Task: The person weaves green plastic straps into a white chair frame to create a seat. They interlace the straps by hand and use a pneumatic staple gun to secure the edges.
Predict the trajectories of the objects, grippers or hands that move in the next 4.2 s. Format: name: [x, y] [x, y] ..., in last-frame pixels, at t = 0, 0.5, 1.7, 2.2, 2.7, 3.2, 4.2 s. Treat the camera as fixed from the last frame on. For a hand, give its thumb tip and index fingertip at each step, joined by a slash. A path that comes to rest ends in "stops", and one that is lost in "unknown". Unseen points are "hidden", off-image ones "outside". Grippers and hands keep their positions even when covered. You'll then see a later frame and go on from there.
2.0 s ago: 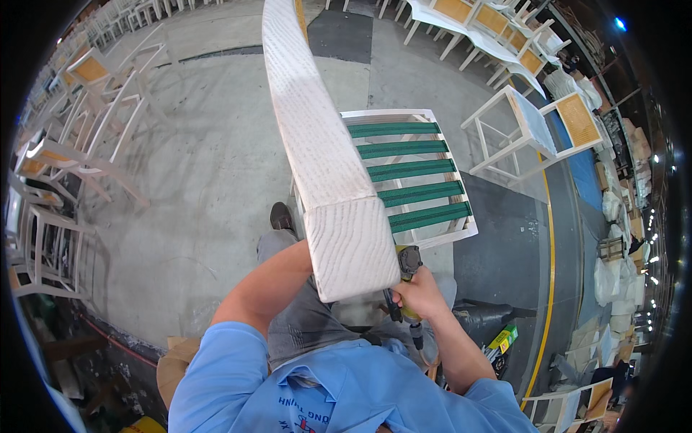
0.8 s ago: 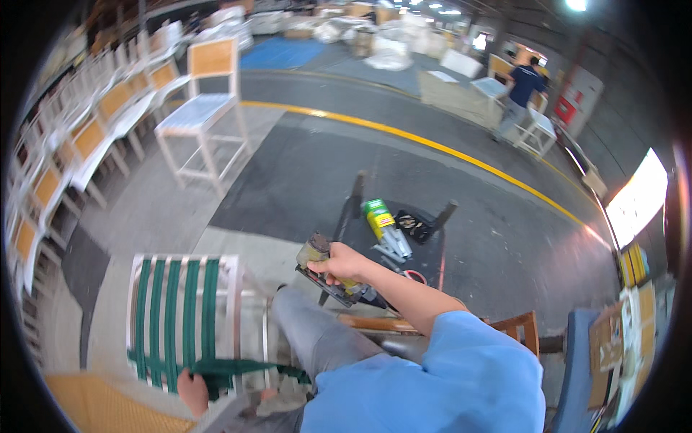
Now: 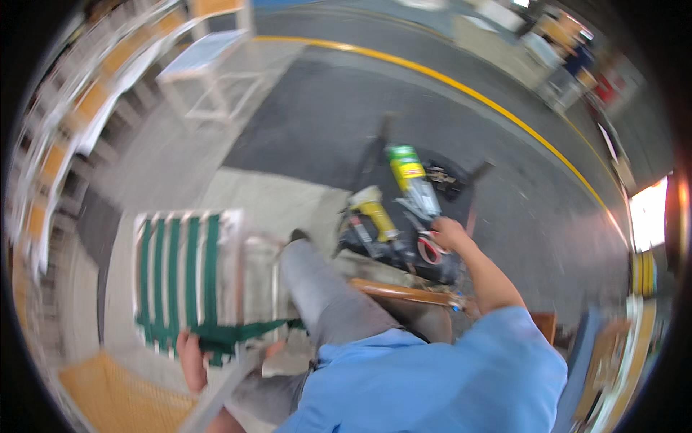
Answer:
white chair with cane back and green webbed seat: [168, 314] [168, 314] [168, 314] [168, 314] [168, 314] [168, 314] [176, 338]
red-handled scissors: [425, 240] [430, 232] [233, 317] [231, 320] [426, 242] [420, 257] [420, 257]
long green webbing strap: [232, 334] [231, 323] [206, 357] [200, 364] [238, 347] [230, 352] [275, 323]
left hand: [196, 332]/[200, 329] [206, 321]/[212, 319] [197, 367]/[202, 365] [195, 376]/[197, 368] [222, 350]/[228, 337] [220, 347]/[219, 330] [202, 417]/[212, 406]
right hand: [429, 236]/[434, 229] [434, 252]/[425, 231] [242, 310]/[236, 309] [248, 319]/[236, 317] [425, 255]/[434, 236] [249, 347]/[242, 332] [284, 326]/[261, 313]

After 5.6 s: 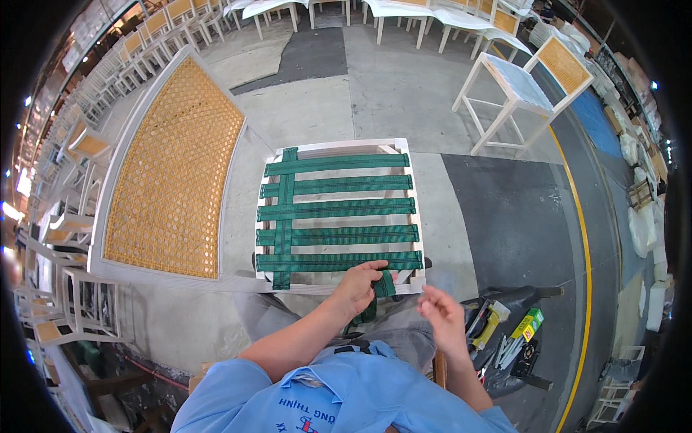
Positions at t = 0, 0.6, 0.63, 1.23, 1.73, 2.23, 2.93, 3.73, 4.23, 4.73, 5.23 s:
long green webbing strap: [381, 288] [393, 277] [399, 278] [391, 248] [395, 242] [390, 225] [384, 217] [391, 213] [392, 214] [391, 218] [393, 236]
left hand: [380, 271]/[386, 262] [390, 314]/[401, 298] [390, 310]/[399, 294] [378, 215]/[381, 217] [374, 210]/[382, 210] [380, 176]/[385, 179] [359, 154]/[369, 156] [378, 148]/[380, 155] [379, 149]/[377, 147] [385, 161]/[383, 145] [384, 164]/[382, 147]
right hand: [425, 304]/[424, 288] [394, 244]/[395, 252] [401, 238]/[401, 246] [400, 202]/[400, 201] [387, 189]/[388, 193] [398, 169]/[396, 172] [380, 150]/[381, 147] [391, 151]/[391, 144] [391, 151]/[391, 147] [389, 144]/[390, 142] [510, 245]/[509, 243]

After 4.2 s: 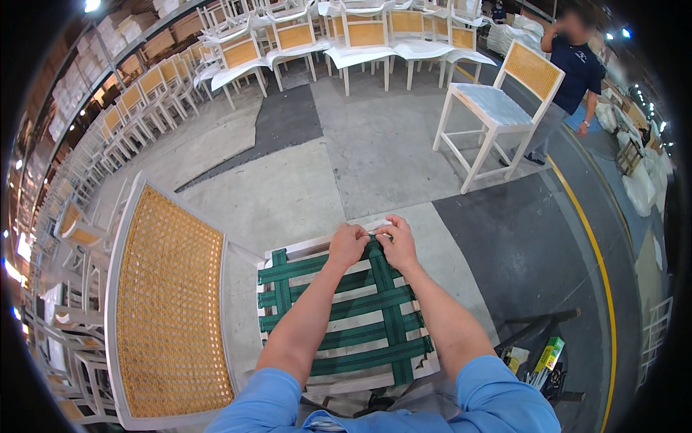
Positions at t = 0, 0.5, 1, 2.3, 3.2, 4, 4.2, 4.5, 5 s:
yellow pneumatic staple gun: [515, 359] [515, 359] hidden [410, 235] [387, 232] [394, 231] [391, 233] [493, 304] [514, 370]
long green webbing strap: [390, 305] [390, 309] [396, 326] [393, 312] [393, 308] [393, 307] [392, 327] stops
left hand: [365, 236]/[363, 233] [373, 248]/[368, 230] [373, 249]/[367, 230] [380, 246]/[374, 226] [376, 247]/[372, 234] [371, 246]/[373, 235] [357, 245]/[359, 235] [381, 355]/[391, 353] [336, 365]/[350, 365]
right hand: [377, 235]/[377, 230] [374, 225]/[375, 222] [516, 295]/[514, 292] [394, 218]/[398, 223] [367, 220]/[376, 226] [374, 221]/[383, 226] [374, 221]/[382, 225] [479, 289]/[481, 289] [521, 352]/[513, 357]

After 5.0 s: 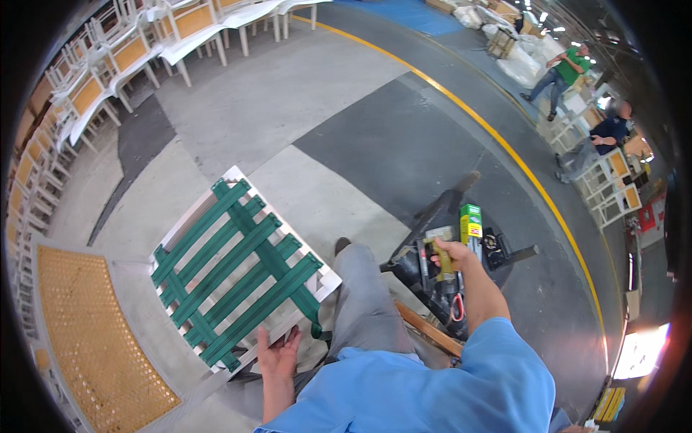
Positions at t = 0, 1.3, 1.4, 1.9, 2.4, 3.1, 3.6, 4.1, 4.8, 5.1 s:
long green webbing strap: [292, 284] [309, 283] [302, 292] [294, 286] [287, 288] [288, 278] [295, 300] [299, 304] [290, 288] [297, 284]
left hand: [258, 328]/[275, 322] [327, 319]/[320, 317] [307, 316]/[297, 307] [300, 293]/[278, 296] [298, 289]/[276, 294] [302, 302]/[290, 298] [282, 290]/[295, 283] [283, 283]/[295, 277] [288, 267]/[299, 263] [290, 263]/[301, 258]
right hand: [436, 236]/[433, 245] [297, 306]/[290, 292] [304, 307]/[302, 296] [313, 307]/[319, 301] [311, 283]/[301, 297] [312, 278]/[305, 276] [308, 274]/[300, 272] [306, 272]/[298, 271] [441, 260]/[452, 256] [442, 253]/[447, 239]

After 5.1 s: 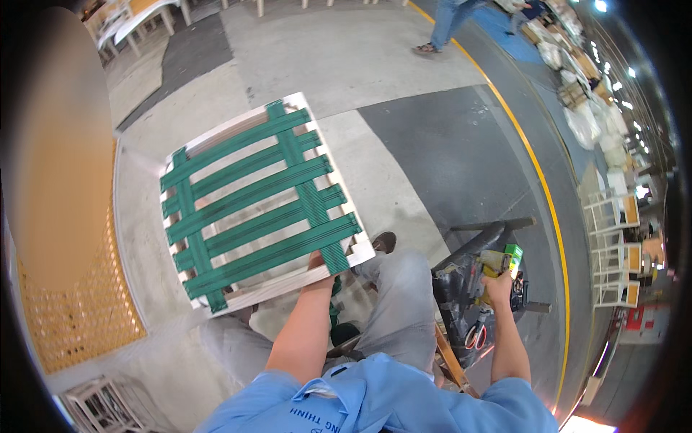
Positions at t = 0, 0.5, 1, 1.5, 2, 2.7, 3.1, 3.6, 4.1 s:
yellow pneumatic staple gun: [490, 276] [394, 286] [381, 287] [371, 292] [404, 296] [377, 284] [371, 286] [480, 279] [478, 287]
long green webbing strap: [335, 260] [356, 248] [363, 248] [365, 243] [356, 264] [322, 283] [319, 288] [318, 293] [322, 294]
left hand: [332, 232]/[345, 231] [343, 227]/[356, 225] [341, 235]/[354, 233] [343, 236]/[355, 234] [356, 296]/[356, 286] [332, 226]/[343, 235] [330, 226]/[342, 235] [327, 258]/[328, 259] [329, 283]/[324, 269]
right hand: [486, 279]/[494, 267] [376, 286]/[382, 278] [358, 289]/[370, 278] [350, 298]/[362, 273] [387, 294]/[398, 260] [359, 284]/[368, 276] [354, 289]/[363, 271] [467, 273]/[467, 267] [480, 270]/[474, 273]

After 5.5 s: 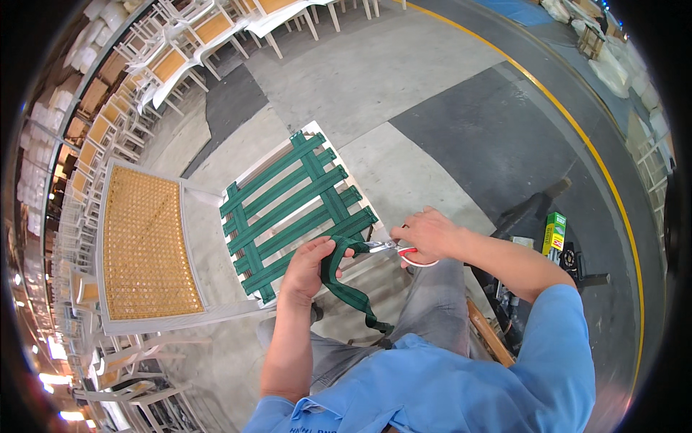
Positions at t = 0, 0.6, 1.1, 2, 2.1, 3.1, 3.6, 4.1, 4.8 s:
red-handled scissors: [398, 249] [399, 247] [545, 315] hidden hidden hidden hidden hidden hidden
long green webbing strap: [341, 281] [346, 274] [344, 294] [356, 313] [356, 311] [342, 281] [338, 257] [326, 262] [332, 248]
left hand: [330, 241]/[342, 240] [323, 256]/[327, 253] [316, 294]/[316, 287] [336, 298]/[344, 290] [336, 295]/[344, 287] [326, 276]/[324, 261] [305, 234]/[311, 232] [295, 236]/[298, 227] [277, 206]/[282, 203]
right hand: [403, 264]/[398, 237] [400, 261]/[399, 241] [536, 314]/[548, 312] [389, 248]/[383, 234] [378, 250]/[371, 239] [315, 236]/[321, 233] [304, 224]/[321, 222] [293, 211]/[307, 211] [281, 193]/[289, 191]

